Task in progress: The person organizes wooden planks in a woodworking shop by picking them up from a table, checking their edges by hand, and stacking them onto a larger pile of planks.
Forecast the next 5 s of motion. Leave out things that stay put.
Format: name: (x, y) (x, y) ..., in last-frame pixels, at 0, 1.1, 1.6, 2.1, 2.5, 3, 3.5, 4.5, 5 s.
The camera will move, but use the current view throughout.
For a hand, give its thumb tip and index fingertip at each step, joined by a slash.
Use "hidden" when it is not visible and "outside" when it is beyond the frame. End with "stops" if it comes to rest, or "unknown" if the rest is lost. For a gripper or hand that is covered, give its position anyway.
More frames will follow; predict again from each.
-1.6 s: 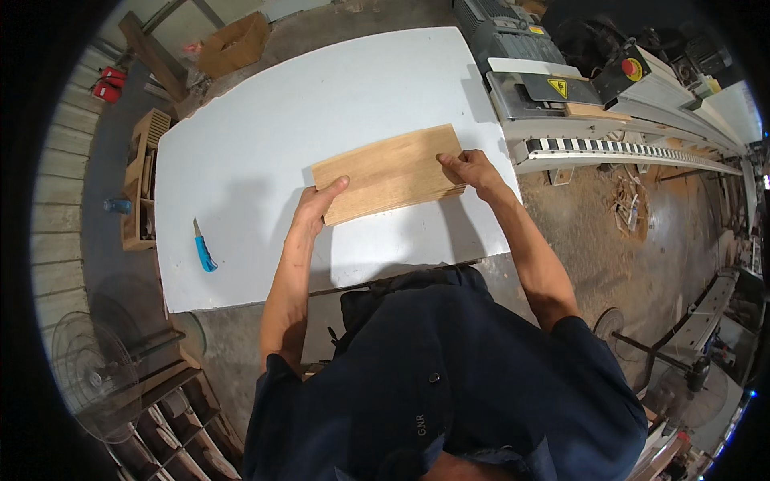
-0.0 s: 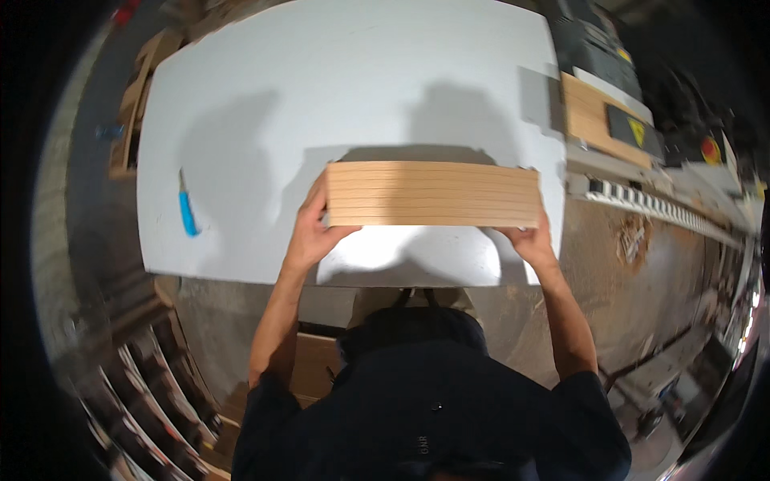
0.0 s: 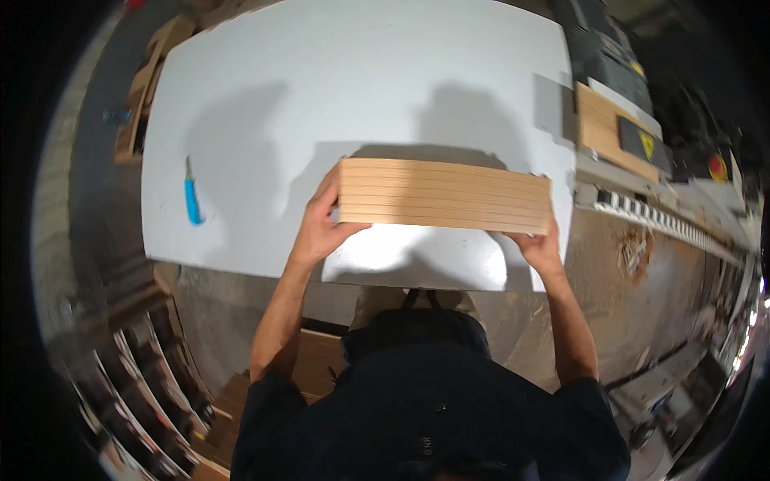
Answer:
first bundle of wooden planks: (444, 195) outside outside outside outside outside outside outside outside
left hand: (368, 222)/(351, 168) outside outside outside outside outside outside outside outside
right hand: (503, 228)/(529, 186) outside outside outside outside outside outside outside outside

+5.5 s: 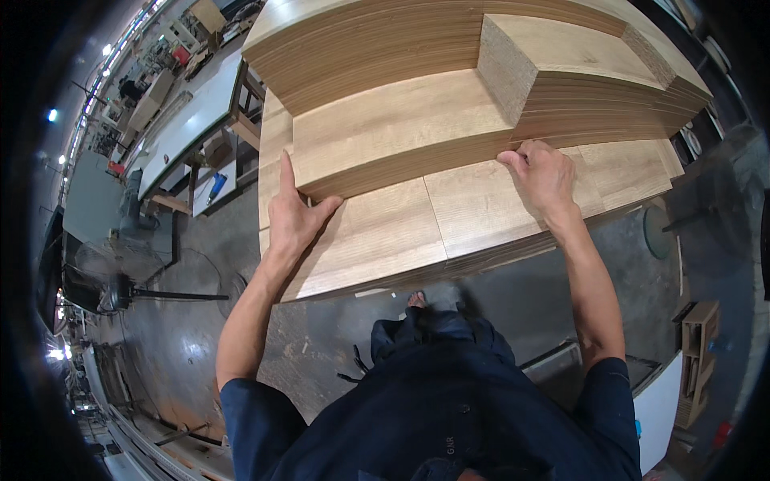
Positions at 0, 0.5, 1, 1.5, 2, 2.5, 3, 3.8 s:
left hand: (337, 197)/(281, 149) (339, 191)/(313, 151) (361, 260)/(336, 237) (412, 276)/(379, 232) (443, 268)/(427, 226) (531, 123)/(529, 122) (602, 187)/(597, 176) (520, 370)/(519, 367)
right hand: (503, 154)/(522, 157) (509, 150)/(522, 151) (490, 228)/(500, 201) (484, 225)/(500, 196) (509, 239)/(528, 216) (568, 322)/(574, 312) (573, 369)/(573, 364) (495, 431)/(502, 432)

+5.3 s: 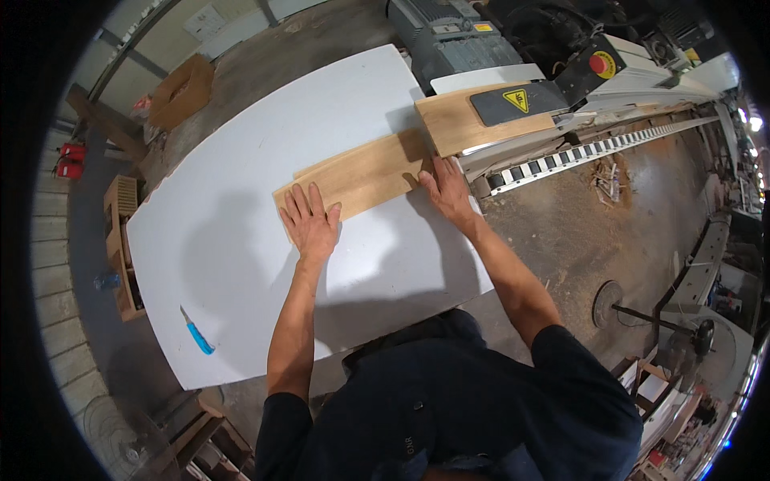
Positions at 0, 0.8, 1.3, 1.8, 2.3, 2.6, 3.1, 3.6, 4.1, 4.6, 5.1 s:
second bundle of wooden planks: (357, 180) (312, 192) (312, 192) (363, 167) (362, 180) (376, 221) (365, 254) stops
light wooden plank: (463, 123) (409, 174) (377, 184) (367, 182) (361, 191) (369, 226) (373, 230) hidden hidden hidden hidden
light wooden plank: hidden hidden hidden hidden (532, 123) (532, 123) (451, 145) (377, 231) (380, 224) (370, 227) (372, 228)
left hand: (336, 207)/(311, 185) (353, 203)/(349, 186) (313, 200)/(294, 181) (331, 202)/(305, 180) (312, 204)/(305, 206) (318, 245)/(310, 245) (348, 241)/(340, 225) (312, 259)/(301, 240) (357, 248)/(330, 224) (358, 247)/(330, 223) (338, 250)/(307, 237)
right hand: (417, 178)/(435, 153) (374, 220)/(370, 221) (338, 210)/(347, 180) (407, 160)/(426, 141) (416, 180)/(423, 177) (423, 192)/(430, 193) (425, 178)/(427, 180) (348, 283)/(346, 290) (364, 232)/(378, 187) (401, 210)/(415, 173) (432, 189)/(441, 185)

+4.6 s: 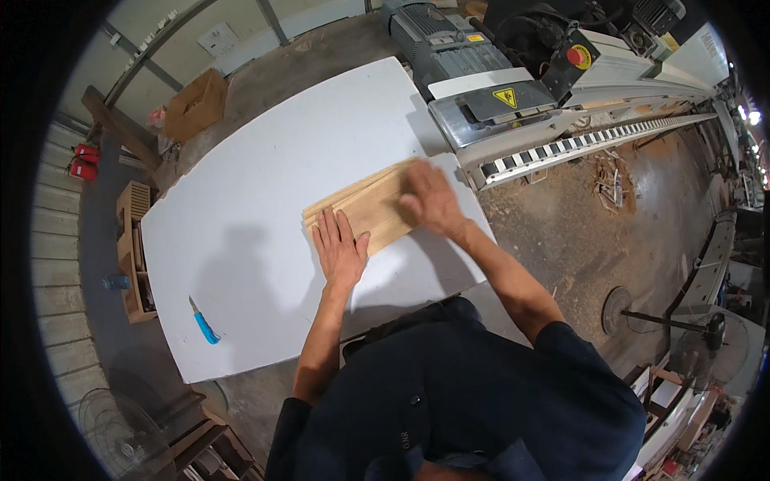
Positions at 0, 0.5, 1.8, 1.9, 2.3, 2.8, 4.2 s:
second bundle of wooden planks: (359, 195) (367, 214) (369, 212) (369, 212) (369, 212) (356, 217) (375, 241)
light wooden plank: hidden hidden (459, 135) (445, 152) (376, 206) (360, 212) (385, 248)
left hand: (365, 235)/(339, 212) (346, 238)/(317, 225) (355, 229)/(346, 214) (365, 219)/(356, 205) (326, 228)/(320, 216) (342, 230)/(308, 217) (340, 276)/(310, 253)
right hand: (405, 198)/(417, 166) (434, 181)/(443, 179) (437, 161)/(434, 165) (417, 187)/(412, 189) (354, 262)/(356, 267) (383, 192)/(402, 155) (435, 228)/(445, 188)

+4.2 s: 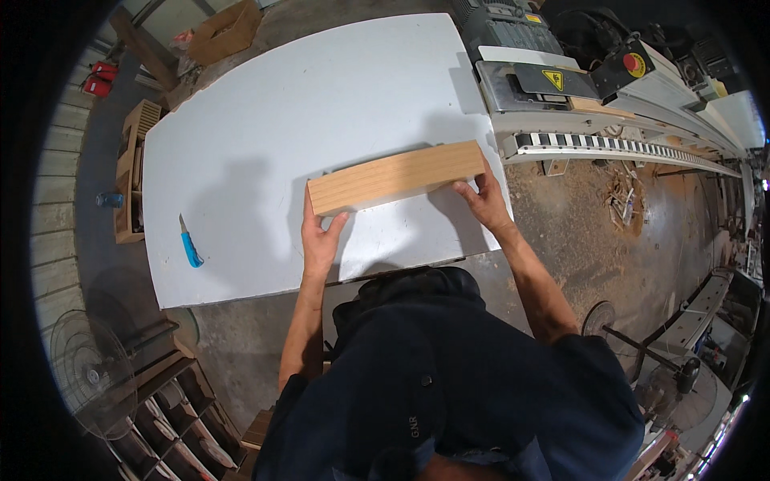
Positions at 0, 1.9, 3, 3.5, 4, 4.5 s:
second bundle of wooden planks: (396, 178) outside outside outside stops
light wooden plank: (398, 194) outside outside outside stops
left hand: (345, 214)/(317, 184) outside outside outside outside outside
right hand: (454, 184)/(473, 147) outside outside outside outside outside

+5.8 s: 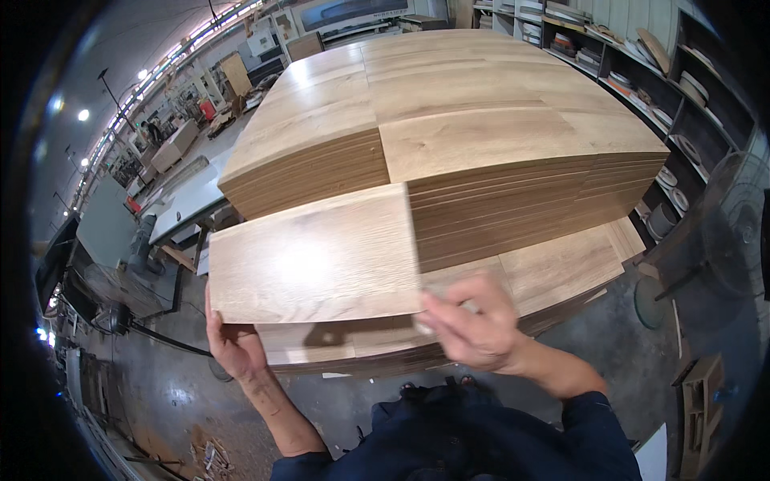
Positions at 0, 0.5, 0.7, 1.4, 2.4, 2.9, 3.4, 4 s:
light wooden plank: (315, 259) (328, 251) (334, 240) (308, 247) stops
left hand: (212, 312)/(216, 279) (275, 299)/(257, 278) (281, 288)/(262, 266) (389, 193)/(375, 153) (401, 183)/(377, 148) (395, 182)/(362, 142) (399, 183)/(366, 145) (358, 178)/(357, 130)
right hand: (425, 313)/(428, 294) (404, 280)/(409, 253) (420, 281)/(426, 255) (516, 269)/(521, 250) (542, 204)/(592, 157) (533, 204)/(588, 157) (601, 168)/(601, 139) (546, 152)/(566, 103)

